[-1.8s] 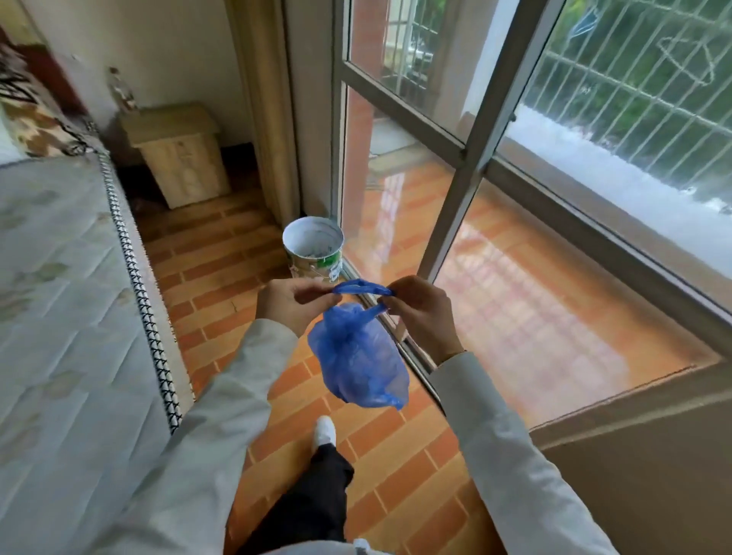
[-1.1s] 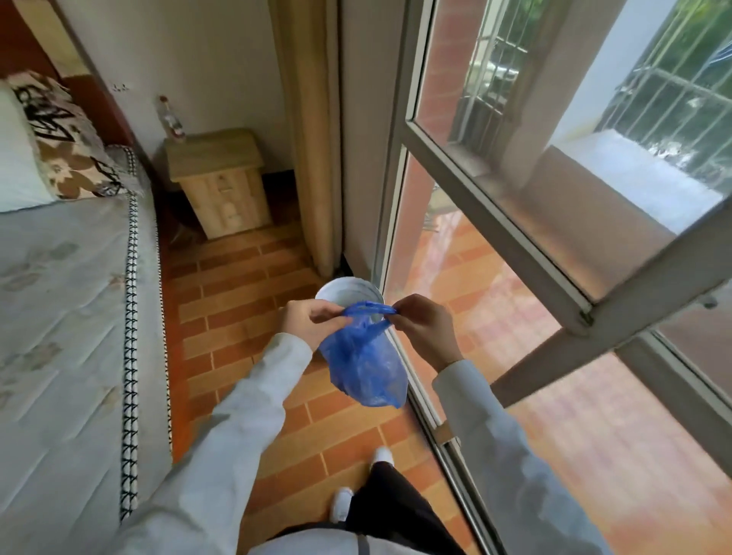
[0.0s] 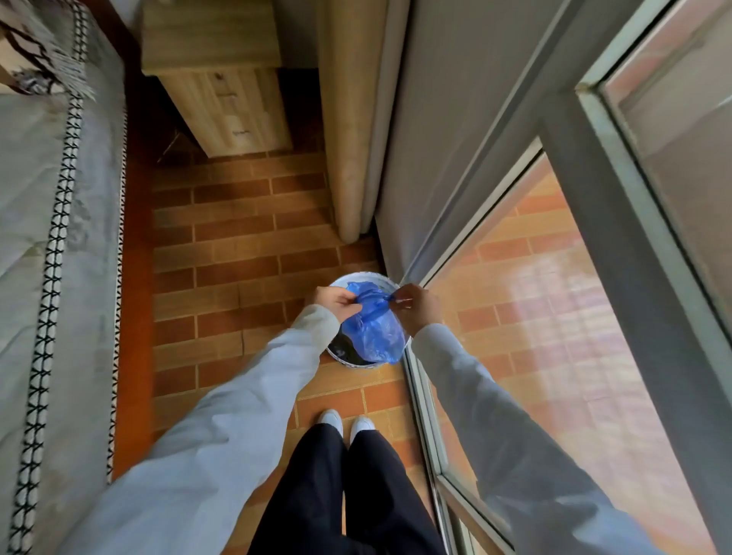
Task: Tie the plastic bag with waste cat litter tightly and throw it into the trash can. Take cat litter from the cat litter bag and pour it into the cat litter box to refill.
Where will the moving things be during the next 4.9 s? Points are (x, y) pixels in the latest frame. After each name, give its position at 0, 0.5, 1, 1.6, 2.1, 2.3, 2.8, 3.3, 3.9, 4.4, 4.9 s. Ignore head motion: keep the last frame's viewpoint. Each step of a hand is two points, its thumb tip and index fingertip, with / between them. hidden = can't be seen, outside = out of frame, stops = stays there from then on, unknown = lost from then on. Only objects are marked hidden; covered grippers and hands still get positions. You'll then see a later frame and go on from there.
left hand: (357, 312)/(350, 301) (328, 304)/(328, 279) (291, 343)/(286, 308) (311, 359)/(316, 318) (347, 491)/(378, 442) outside outside unknown
right hand: (392, 309)/(391, 307) (417, 303)/(416, 287) (421, 326)/(428, 288) (466, 367)/(485, 320) outside outside unknown

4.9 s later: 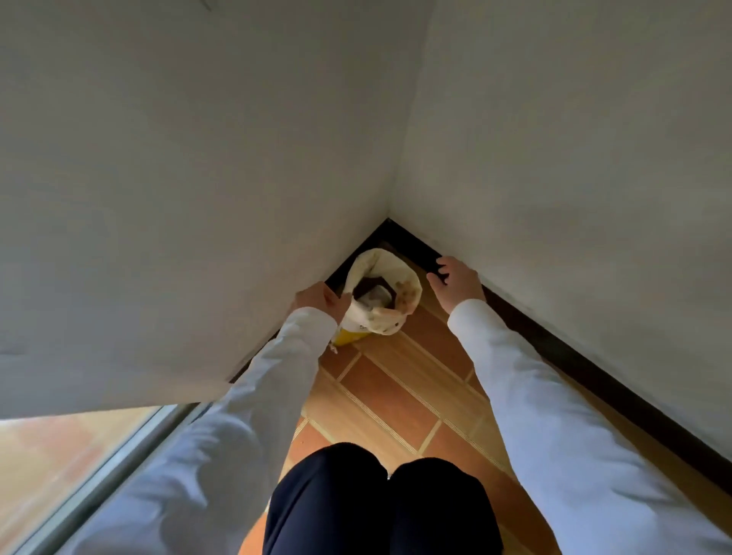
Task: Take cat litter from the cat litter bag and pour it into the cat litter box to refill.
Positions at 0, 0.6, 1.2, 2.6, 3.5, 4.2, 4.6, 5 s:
cream and yellow cat litter bag: (379, 295) (375, 296) (405, 335) hidden hidden hidden hidden outside
left hand: (350, 293)/(333, 305) (348, 301)/(338, 311) (308, 331)/(301, 364) unknown
right hand: (431, 272)/(438, 261) (414, 280)/(415, 278) (517, 318)/(515, 329) unknown

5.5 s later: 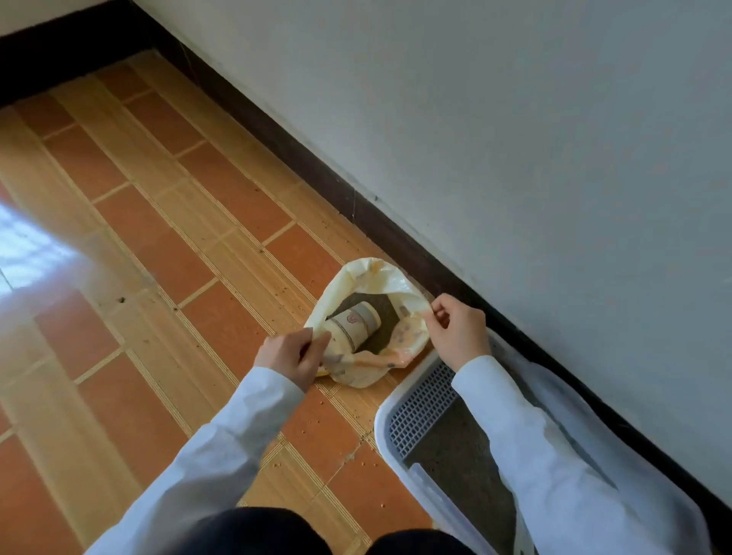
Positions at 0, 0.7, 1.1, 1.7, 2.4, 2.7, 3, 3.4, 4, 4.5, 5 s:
cream and yellow cat litter bag: (367, 324) (370, 369) (367, 369) (369, 371) (376, 381) (391, 390) (392, 386) (390, 383) (387, 382) (369, 369) (358, 350)
patterned paper cup: (351, 327) (360, 352) (362, 345) (358, 366) (437, 399) (506, 439) (525, 447) (550, 439) (555, 422) (371, 370) (352, 335)
left hand: (327, 333)/(312, 361) (339, 396)/(317, 418) (342, 394)/(318, 420) (341, 394)/(318, 425) (356, 392)/(350, 428) (364, 406)/(356, 432) (370, 406)/(357, 426) (368, 405)/(350, 416) (360, 403)/(345, 417) (346, 393)/(330, 415) (338, 380)/(317, 406)
right hand: (427, 313)/(430, 321) (337, 380)/(375, 330) (358, 358)/(385, 324) (342, 388)/(371, 364) (449, 426)/(447, 392) (499, 454)/(526, 420) (508, 462)/(546, 424) (530, 460)/(583, 412) (521, 436)/(593, 398) (366, 395)/(390, 337) (363, 355)/(363, 312)

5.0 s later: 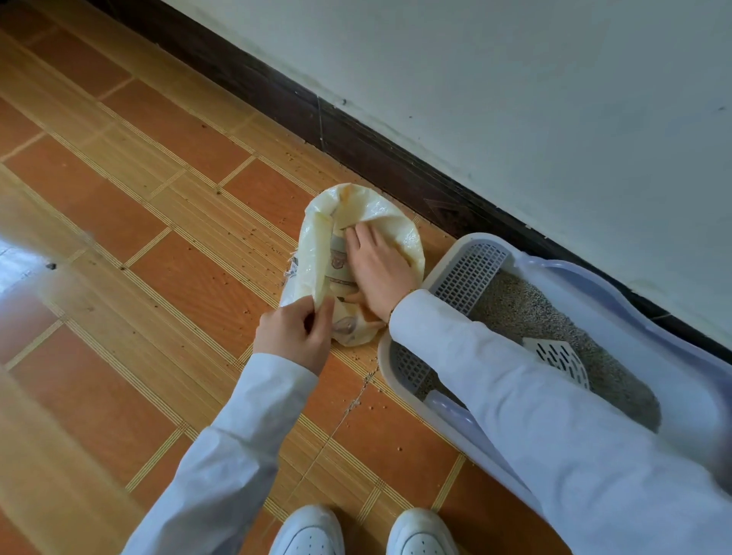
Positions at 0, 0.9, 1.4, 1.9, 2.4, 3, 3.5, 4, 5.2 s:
cream and yellow cat litter bag: (349, 263) (372, 285) (385, 293) (387, 295) (383, 292) (359, 281) (356, 273) (359, 276) (387, 295)
patterned paper cup: (340, 259) (398, 283) (520, 320) (546, 324) (573, 289) (360, 278) (346, 286) (360, 281) (549, 316)
left hand: (329, 301)/(308, 336) (349, 300)/(329, 327) (351, 300)/(346, 318) (352, 302)/(348, 322) (346, 300)/(341, 318) (335, 298)/(324, 327) (331, 300)/(313, 333) (328, 295)/(317, 327) (360, 301)/(346, 320)
right hand: (356, 283)/(349, 232) (435, 302)/(431, 263) (544, 355)/(578, 308) (567, 371)/(607, 303) (571, 332)/(651, 272) (362, 311)/(382, 240) (353, 316)/(351, 258) (371, 303)/(374, 253) (562, 362)/(598, 307)

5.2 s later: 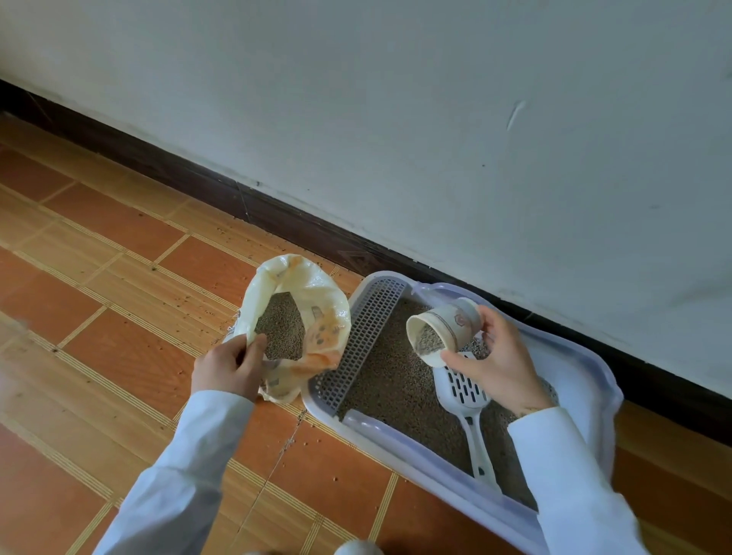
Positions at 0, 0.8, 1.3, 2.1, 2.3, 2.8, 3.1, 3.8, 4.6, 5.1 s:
cream and yellow cat litter bag: (292, 327) (289, 327) (285, 326) (264, 318) (251, 318) (258, 305) (237, 288) hidden hidden hidden
patterned paper cup: (444, 328) (461, 303) (389, 292) (275, 330) stops
left hand: (265, 334)/(260, 356) (261, 336)/(257, 363) (252, 338)/(249, 362) (229, 340)/(221, 374) (226, 338)/(218, 374) (210, 317)/(215, 349) (181, 303)/(184, 339) unknown
right hand: (439, 358)/(460, 310) (453, 341)/(491, 280) (383, 319)/(414, 270) (255, 347)/(282, 298) (276, 286)/(291, 282) (307, 275)/(312, 281) (297, 262)/(301, 264) unknown

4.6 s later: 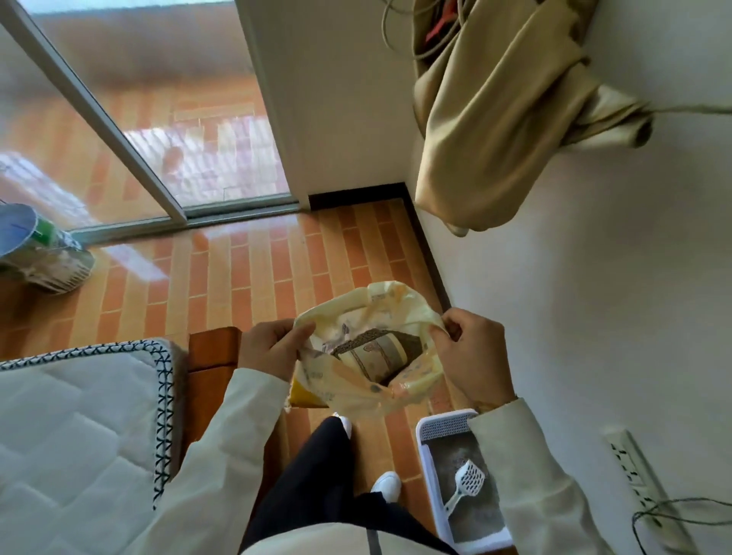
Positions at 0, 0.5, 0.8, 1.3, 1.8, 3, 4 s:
cream and yellow cat litter bag: (368, 349) (303, 234) (290, 176) (323, 148) (356, 154) (385, 208) (380, 209)
left hand: (317, 321)/(323, 335) (233, 174)/(242, 196) (223, 114)/(226, 131) (278, 97)/(278, 112) (324, 118)/(321, 128) (367, 184)/(367, 189) (332, 94)/(337, 102)
right hand: (426, 322)/(433, 330) (331, 183)/(336, 191) (311, 129)/(313, 135) (339, 102)/(339, 101) (370, 115)/(371, 117) (400, 192)/(401, 193) (364, 114)/(374, 115)

